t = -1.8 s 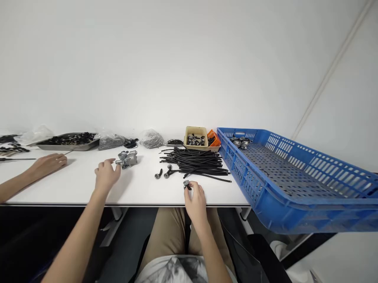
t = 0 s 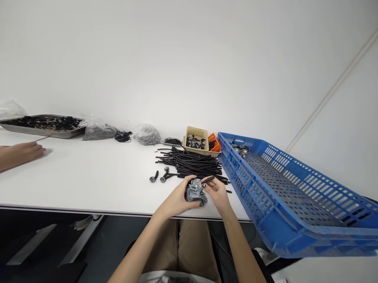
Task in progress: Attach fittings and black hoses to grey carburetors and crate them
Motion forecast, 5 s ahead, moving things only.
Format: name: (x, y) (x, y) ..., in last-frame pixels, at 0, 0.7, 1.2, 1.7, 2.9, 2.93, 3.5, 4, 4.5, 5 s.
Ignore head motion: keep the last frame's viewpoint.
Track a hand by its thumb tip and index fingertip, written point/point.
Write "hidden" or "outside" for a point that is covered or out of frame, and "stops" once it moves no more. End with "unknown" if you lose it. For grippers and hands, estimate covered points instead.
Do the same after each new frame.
right hand: (203, 183)/(202, 182) (203, 182)/(199, 182) (201, 184)/(202, 183) (200, 185)/(202, 182) (205, 186)/(205, 178) (204, 186)/(204, 177) (206, 187)/(208, 187) (204, 186)/(200, 180) (206, 187)/(207, 186) (197, 186)/(202, 184)

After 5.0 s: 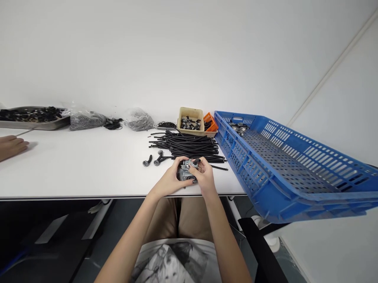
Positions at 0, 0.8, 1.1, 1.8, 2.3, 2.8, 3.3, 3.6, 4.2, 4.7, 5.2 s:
grey metal carburetor: (187, 171) (188, 172) (188, 172) (187, 173) (186, 171) (184, 173) (176, 167) (169, 167) (163, 161) (161, 161) (166, 164)
metal cap fitting with black elbow: (196, 163) (198, 161) (197, 162) (195, 162) (195, 160) (188, 158) (173, 148) (169, 149) (161, 144) hidden hidden
black rubber hose: hidden hidden hidden hidden hidden hidden hidden (208, 164) (205, 164) (216, 137) (212, 171)
left hand: (193, 180)/(190, 160) (193, 181)/(190, 160) (194, 181)/(189, 161) (192, 181)/(189, 161) (191, 180)/(189, 161) (187, 174)/(185, 159) (169, 159)/(177, 154) (156, 154)/(174, 156) (150, 155)/(163, 153) (152, 155)/(161, 154) (163, 158)/(165, 156)
right hand: (188, 166)/(193, 164) (191, 165)/(191, 160) (191, 165)/(191, 161) (191, 164)/(189, 162) (193, 160)/(193, 157) (189, 161)/(186, 152) (169, 152)/(169, 148) (172, 149)/(169, 147) (212, 167)/(208, 166) (213, 155)/(212, 142) (180, 167)/(181, 169)

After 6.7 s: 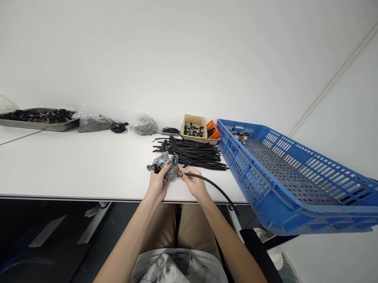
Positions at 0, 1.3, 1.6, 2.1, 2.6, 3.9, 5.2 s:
grey metal carburetor: (167, 167) (175, 176) (175, 177) (176, 178) (175, 186) (172, 170) (176, 171)
metal cap fitting with black elbow: hidden (175, 155) (176, 156) (181, 159) (181, 166) hidden hidden
black rubber hose: (211, 182) (187, 174) (186, 175) (176, 166) (171, 172) (179, 173) (181, 169)
left hand: (172, 162)/(164, 158) (169, 162)/(174, 162) (170, 163)/(176, 163) (165, 159)/(179, 165) (170, 164)/(179, 174) (174, 163)/(168, 160) (176, 164)/(172, 159)
right hand: (179, 173)/(185, 178) (185, 175)/(189, 172) (183, 175)/(192, 168) (185, 177)/(185, 166) (183, 191)/(183, 161) (188, 179)/(185, 180) (179, 176)/(184, 161)

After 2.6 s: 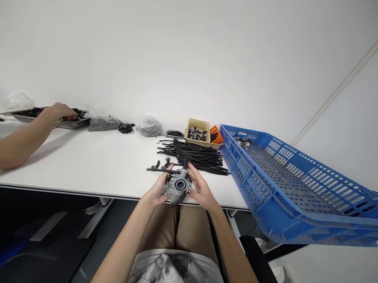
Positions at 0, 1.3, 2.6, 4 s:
grey metal carburetor: (178, 186) (175, 171) (179, 171) (179, 178)
metal cap fitting with black elbow: (185, 167) hidden hidden (181, 159)
black rubber hose: (176, 172) (184, 173) (185, 170) (179, 181)
left hand: (174, 165)/(182, 175) (178, 164)/(172, 161) (180, 165)/(176, 161) (176, 162)/(180, 166)
right hand: (186, 191)/(187, 162) (190, 180)/(187, 181) (182, 177)/(187, 162) (197, 165)/(197, 159)

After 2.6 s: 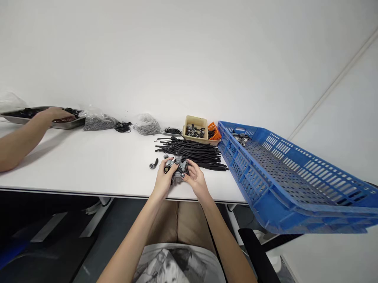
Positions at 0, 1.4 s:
black rubber hose: (183, 167) (178, 179)
right hand: (180, 174)/(185, 160) (194, 162)/(195, 156)

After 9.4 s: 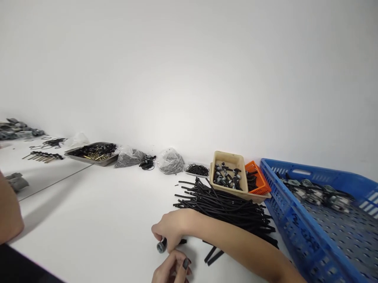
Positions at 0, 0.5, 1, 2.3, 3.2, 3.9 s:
metal cap fitting with black elbow: hidden hidden (188, 273) (182, 252) hidden (182, 259)
metal cap fitting with black elbow: hidden hidden (180, 232) (185, 222) stops
right hand: (170, 254)/(160, 242) (169, 255)/(165, 242) (180, 248)/(178, 236) unknown

